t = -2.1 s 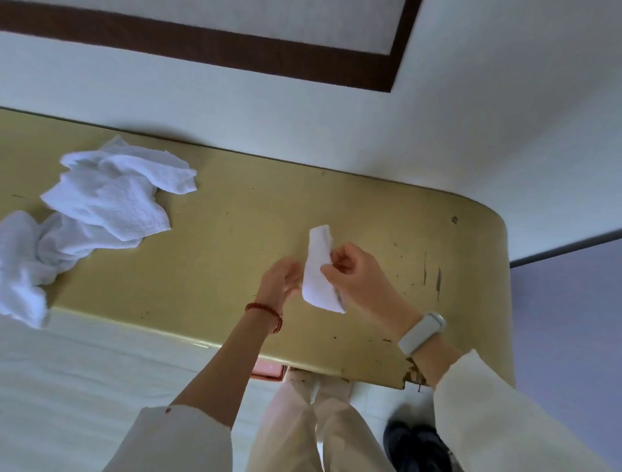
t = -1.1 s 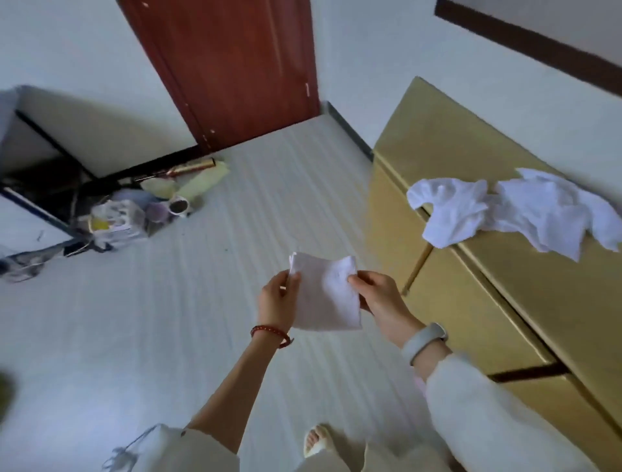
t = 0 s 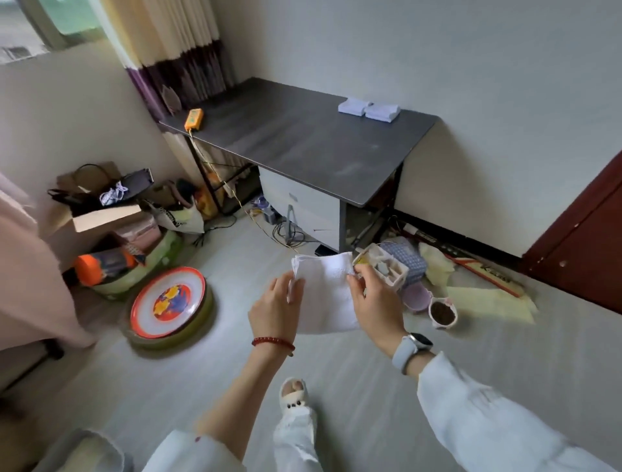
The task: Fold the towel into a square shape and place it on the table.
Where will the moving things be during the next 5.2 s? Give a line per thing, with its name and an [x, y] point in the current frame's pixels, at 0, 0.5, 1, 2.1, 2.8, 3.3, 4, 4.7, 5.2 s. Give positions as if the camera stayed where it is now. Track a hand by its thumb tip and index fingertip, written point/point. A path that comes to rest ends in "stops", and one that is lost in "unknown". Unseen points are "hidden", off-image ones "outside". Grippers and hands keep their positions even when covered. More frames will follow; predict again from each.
white towel: [324, 293] [291, 163] [305, 109] [350, 92] [350, 92] [343, 70] hidden hidden hidden
left hand: [300, 276]/[294, 278] [281, 159]/[282, 164] [298, 106]/[299, 109] [348, 93]/[348, 98] [349, 100]/[352, 94] [367, 73]/[371, 73] [539, 306]/[562, 321] unknown
right hand: [350, 273]/[353, 273] [315, 161]/[313, 165] [321, 112]/[320, 114] [366, 97]/[365, 100] [357, 101]/[364, 97] [387, 83]/[389, 84] [507, 372]/[514, 374] unknown

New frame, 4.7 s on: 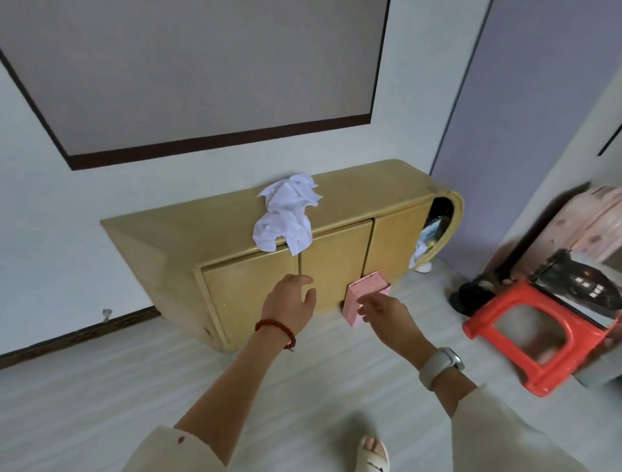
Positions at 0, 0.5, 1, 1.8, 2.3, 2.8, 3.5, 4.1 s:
white towel: [295, 231] [295, 231] [294, 221] [335, 138] [377, 134] [391, 139] [383, 193] [380, 201]
left hand: [311, 288]/[311, 280] [302, 231]/[301, 229] [286, 208]/[285, 205] [323, 128]/[322, 127] [350, 112]/[348, 115] [367, 131]/[367, 132] [360, 177]/[360, 177] [356, 178]/[357, 179]
right hand: [367, 302]/[356, 302] [335, 222]/[332, 223] [298, 195]/[297, 199] [354, 101]/[350, 104] [406, 101]/[402, 105] [421, 132]/[418, 135] [413, 182]/[410, 182] [406, 180]/[404, 181]

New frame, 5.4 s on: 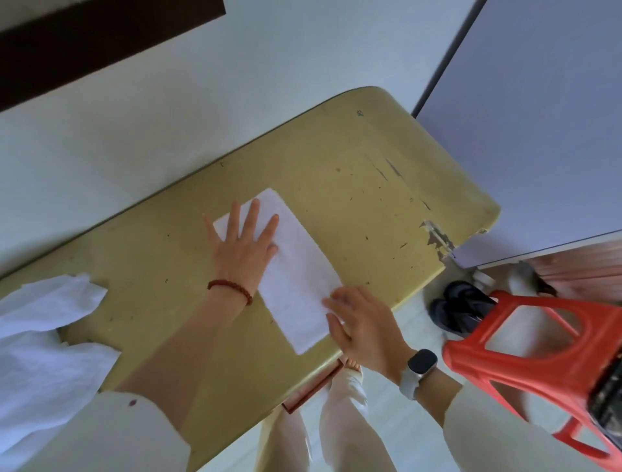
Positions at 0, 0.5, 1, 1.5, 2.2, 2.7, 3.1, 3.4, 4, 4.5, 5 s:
white towel: [287, 272] [286, 277] [286, 279] [286, 279] [285, 283] [283, 283] [278, 262] [266, 240] [271, 254] stops
left hand: [274, 245]/[272, 215] [269, 282]/[259, 255] [268, 282]/[257, 253] [267, 283]/[256, 252] [240, 226]/[235, 194] [240, 226]/[243, 204] [244, 195]/[241, 186] [232, 202]/[232, 197] [236, 289]/[245, 289] [230, 261]/[236, 262] [237, 286]/[239, 292]
right hand: [330, 310]/[325, 302] [308, 217]/[305, 202] [290, 192]/[292, 195] [299, 198]/[304, 202] [299, 203]/[298, 207] [290, 195]/[284, 195] [298, 177]/[295, 182] [304, 191]/[300, 191] [313, 277]/[311, 278] [314, 264]/[303, 261] [316, 277]/[309, 277]

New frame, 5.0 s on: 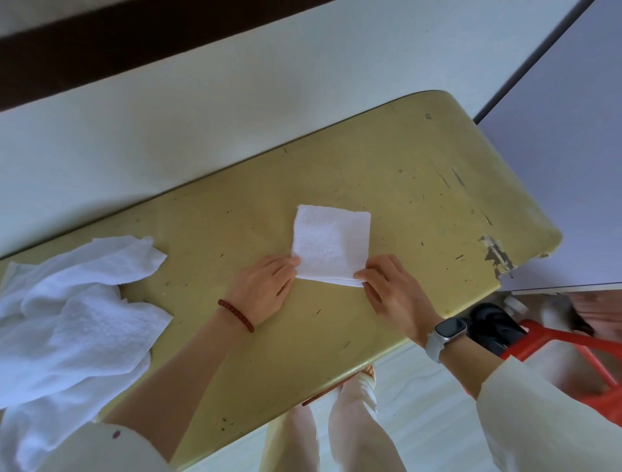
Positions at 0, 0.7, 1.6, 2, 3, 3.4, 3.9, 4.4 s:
white towel: [331, 244] [334, 242] [344, 242] [340, 241] [319, 261] [277, 331] hidden hidden
left hand: [292, 271]/[290, 277] [285, 261]/[289, 265] [329, 260]/[333, 235] [336, 232]/[331, 200] [304, 287]/[308, 269] [255, 330]/[224, 314] outside unknown
right hand: [369, 274]/[361, 273] [362, 285]/[356, 283] [401, 219]/[397, 207] [352, 243]/[359, 227] [335, 239]/[342, 239] [269, 296]/[264, 287] outside unknown

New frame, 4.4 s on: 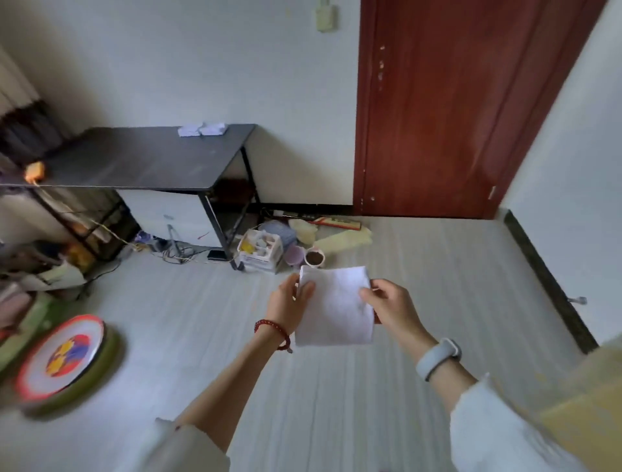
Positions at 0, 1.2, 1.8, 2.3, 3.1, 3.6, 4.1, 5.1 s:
white towel: [334, 306] [144, 136] [171, 112] [193, 108] [192, 108] [182, 93] hidden hidden
left hand: [310, 280]/[306, 290] [136, 143]/[137, 142] [171, 121]/[173, 122] [199, 118]/[200, 120] [200, 118]/[202, 114] [223, 94]/[229, 95] [281, 150]/[292, 154] outside
right hand: [360, 294]/[363, 302] [158, 136]/[162, 142] [189, 120]/[188, 122] [214, 117]/[216, 119] [212, 119]/[217, 116] [238, 98]/[240, 102] [279, 182]/[285, 185] outside

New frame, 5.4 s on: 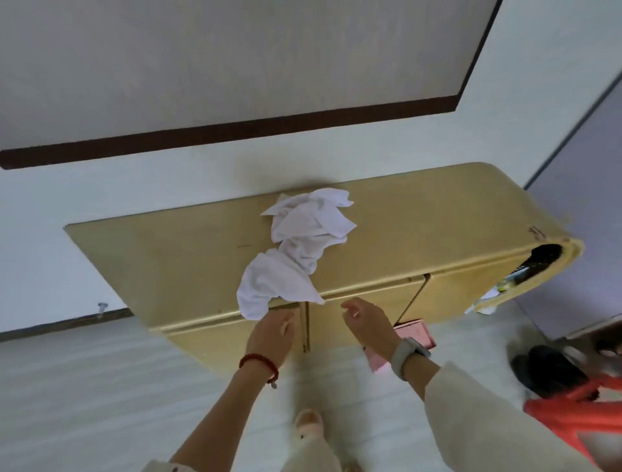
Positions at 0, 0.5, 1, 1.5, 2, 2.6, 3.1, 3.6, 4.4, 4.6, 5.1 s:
white towel: [273, 282] [270, 279] [346, 223] [465, 135] [441, 210] [432, 221] [427, 229] [425, 227] [427, 222] [428, 229] [428, 223]
left hand: [289, 320]/[298, 316] [297, 279]/[305, 261] [351, 204]/[344, 201] [418, 108]/[418, 109] [406, 212]/[409, 214] [399, 192]/[400, 191] [395, 196]/[395, 197] [418, 201]/[417, 204] [418, 197]/[419, 200] [425, 215]/[421, 209] [419, 218]/[420, 218]
right hand: [347, 313]/[342, 305] [318, 278]/[317, 280] [393, 192]/[387, 193] [530, 107]/[523, 105] [495, 232]/[490, 229] [481, 205]/[477, 206] [471, 209]/[470, 209] [440, 207]/[438, 208] [449, 204]/[443, 203] [442, 217]/[445, 213] [459, 221]/[457, 220]

